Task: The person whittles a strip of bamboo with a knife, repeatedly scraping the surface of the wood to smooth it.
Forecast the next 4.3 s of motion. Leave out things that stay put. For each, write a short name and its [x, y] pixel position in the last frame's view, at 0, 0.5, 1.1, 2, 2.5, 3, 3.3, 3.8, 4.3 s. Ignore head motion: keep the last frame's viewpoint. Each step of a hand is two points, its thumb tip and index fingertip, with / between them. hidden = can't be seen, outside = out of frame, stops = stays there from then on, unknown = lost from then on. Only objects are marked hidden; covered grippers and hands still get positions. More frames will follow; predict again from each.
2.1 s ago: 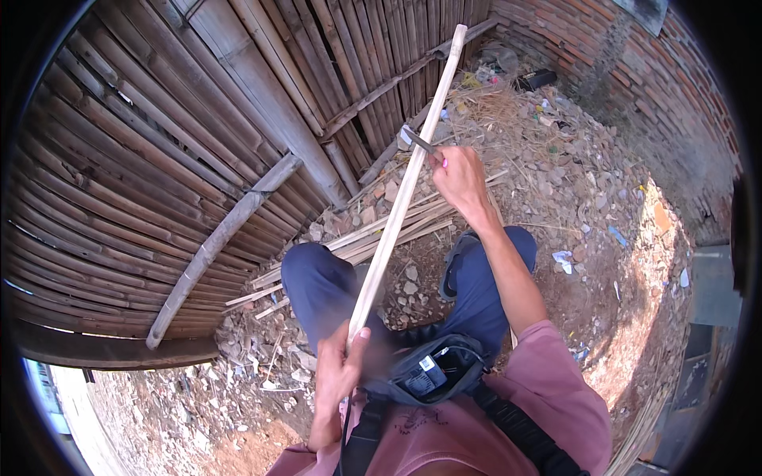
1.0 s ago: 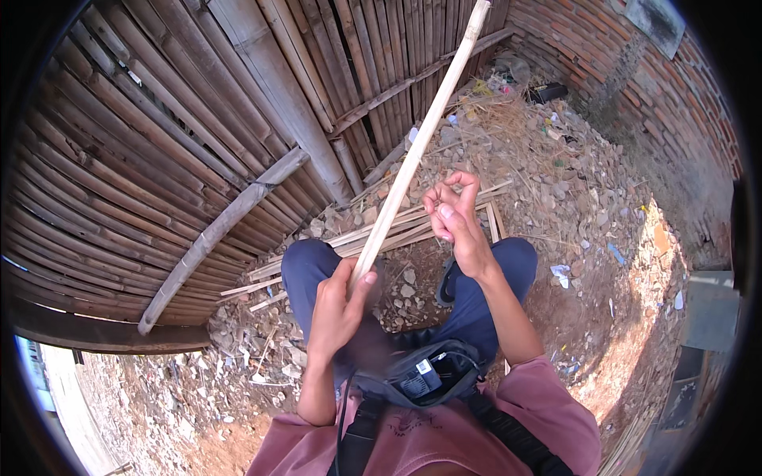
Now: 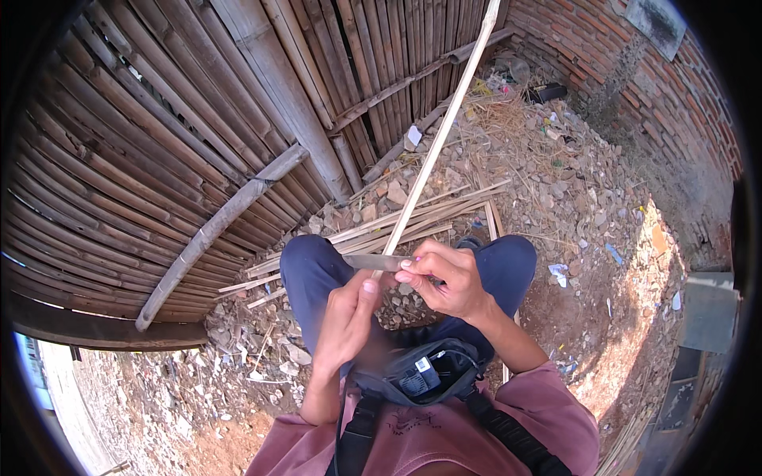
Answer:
pale bamboo strip: [430, 161] [426, 169] [431, 168] [434, 176] [431, 169] [409, 176] [425, 183] [406, 167] [423, 179]
knife with pink handle: [394, 263] [424, 220] [401, 258] [395, 266] [392, 274] [432, 214] [412, 244] [405, 260] [422, 225]
left hand: [372, 275]/[389, 282] [366, 288]/[371, 306] [370, 290]/[369, 307] [375, 292]/[369, 308] [370, 291]/[368, 304] [356, 298]/[354, 314] [368, 301]/[362, 314] [380, 298]/[375, 307] [369, 293]/[368, 310]
right hand: [397, 277]/[410, 271] [426, 230]/[439, 233] [405, 265]/[420, 265] [401, 276]/[414, 273] [397, 280]/[413, 281] [438, 222]/[450, 228] [418, 251]/[431, 250] [409, 268]/[427, 268] [426, 231]/[438, 231]

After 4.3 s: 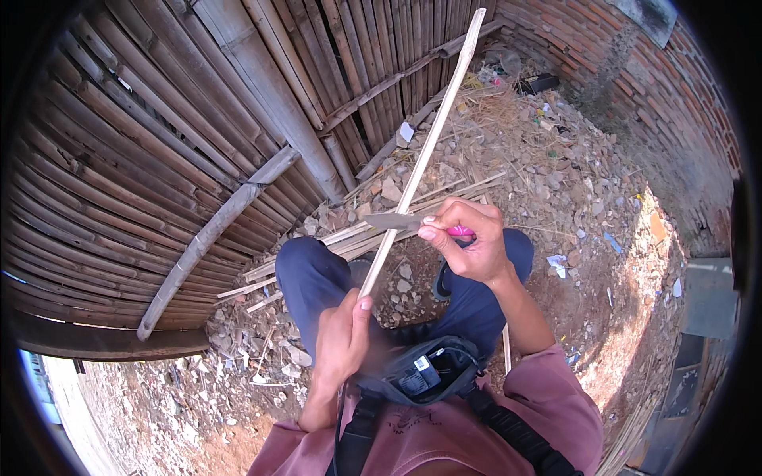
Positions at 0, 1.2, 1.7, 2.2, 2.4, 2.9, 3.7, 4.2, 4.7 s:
pale bamboo strip: [416, 176] [390, 217] [384, 225] [401, 215] [405, 217] [387, 215] [393, 213] [374, 234] [379, 233]
knife with pink handle: [416, 224] [447, 150] [443, 140] [468, 142] [468, 139] [443, 139] [440, 133] [404, 144] [400, 159]
left hand: [365, 294]/[365, 311] [348, 318]/[346, 334] [346, 324]/[342, 341] [344, 321]/[351, 352] [347, 317]/[362, 347] [334, 274]/[377, 265] [402, 188]/[407, 204] [400, 180]/[394, 203] [397, 188]/[387, 201]
right hand: [420, 229]/[432, 229] [447, 158]/[459, 164] [448, 145]/[458, 151] [467, 142]/[455, 131] [441, 145]/[429, 140] [410, 153]/[399, 151] [438, 135]/[427, 124] [409, 142]/[404, 139] [413, 161]/[414, 164]

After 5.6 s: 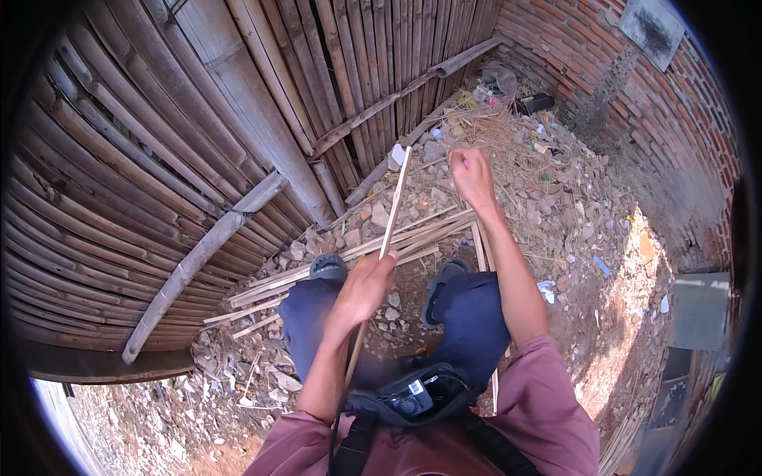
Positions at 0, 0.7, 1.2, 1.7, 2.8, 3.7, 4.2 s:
knife with pink handle: [450, 157] [387, 213] [448, 161] [439, 154] [385, 205] [389, 197] [395, 193]
left hand: [390, 250]/[380, 282] [382, 248]/[373, 253] [385, 261]/[374, 265] [391, 237]/[380, 247] [372, 231]/[381, 257] [373, 234]/[378, 267] [375, 236]/[375, 264]
right hand: [452, 152]/[452, 160] [399, 216]/[402, 217] [445, 161]/[449, 165] [422, 153]/[402, 155] [387, 212]/[403, 199] [389, 204]/[408, 201] [397, 199]/[417, 197]

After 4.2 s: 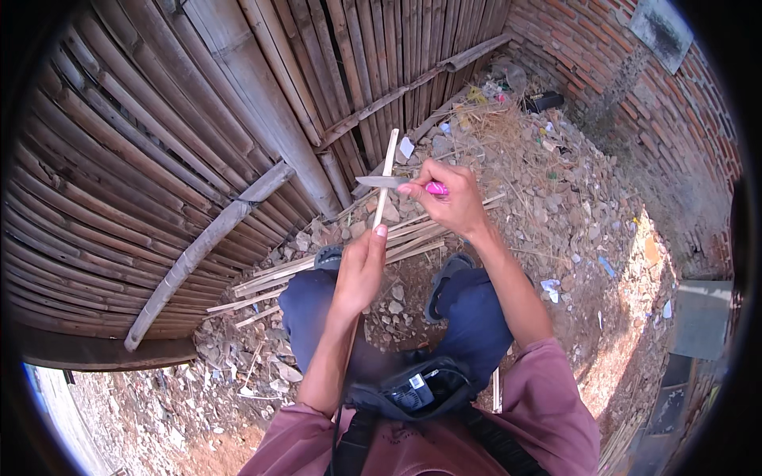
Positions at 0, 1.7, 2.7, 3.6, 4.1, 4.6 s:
knife with pink handle: [401, 183] [431, 152] [390, 206] [468, 133] [393, 196] [424, 139]
left hand: [380, 226]/[380, 255] [388, 232]/[401, 248] [381, 228]/[391, 225] [389, 240]/[397, 247] [380, 232]/[384, 249] [378, 232]/[379, 252]
right hand: [403, 189]/[424, 188] [431, 151]/[443, 157] [392, 210]/[412, 205] [462, 136]/[476, 150] [393, 202]/[412, 201] [428, 148]/[444, 159]

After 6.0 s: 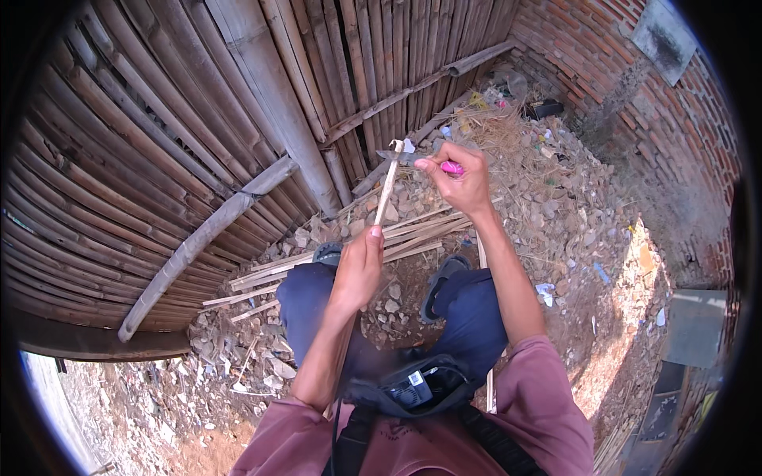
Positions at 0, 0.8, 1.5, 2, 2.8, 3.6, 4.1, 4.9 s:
pale bamboo strip: [364, 269] [367, 271] [362, 274] [359, 277] [367, 283] [354, 281] stops
knife with pink handle: [418, 161] [409, 162] [435, 158] [394, 191] [408, 189] [388, 201] [456, 145] [386, 199]
left hand: [372, 227]/[376, 249] [380, 230]/[379, 244] [370, 234]/[374, 259] [368, 236]/[370, 261] [370, 244]/[382, 268] [368, 239]/[370, 256] [367, 244]/[372, 269] [366, 244]/[370, 265]
right hand: [414, 167]/[433, 171] [408, 166]/[427, 170] [431, 159]/[446, 166] [394, 192]/[412, 190] [408, 193]/[428, 192] [389, 205]/[407, 205] [456, 145]/[467, 159] [388, 205]/[408, 205]

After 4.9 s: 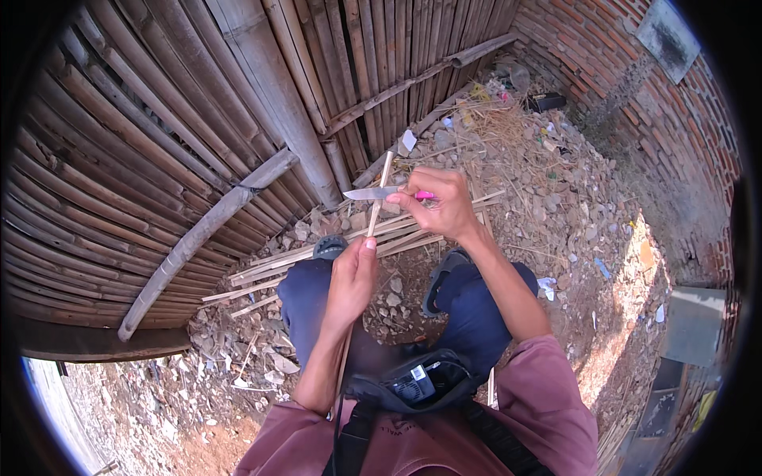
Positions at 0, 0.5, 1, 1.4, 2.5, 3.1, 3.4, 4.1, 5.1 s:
pale bamboo strip: [358, 278] [358, 281] [369, 282] [369, 290] [357, 281] [356, 283] [351, 280] stops
knife with pink handle: [391, 193] [487, 138] [425, 160] [429, 161] [388, 208] [399, 180] [404, 161] [384, 204] [378, 213]
left hand: [370, 239]/[373, 261] [366, 246]/[374, 272] [366, 248]/[375, 287] [378, 239]/[391, 258] [387, 227]/[383, 225] [379, 229]/[373, 230] [373, 227]/[372, 232] [365, 224]/[381, 235] [341, 211]/[360, 238]
right hand: [392, 199]/[413, 199] [480, 129]/[490, 141] [414, 174]/[391, 167] [407, 176]/[389, 170] [387, 213]/[408, 209] [392, 192]/[412, 192] [412, 155]/[431, 162] [382, 207]/[405, 206] [373, 218]/[393, 215]

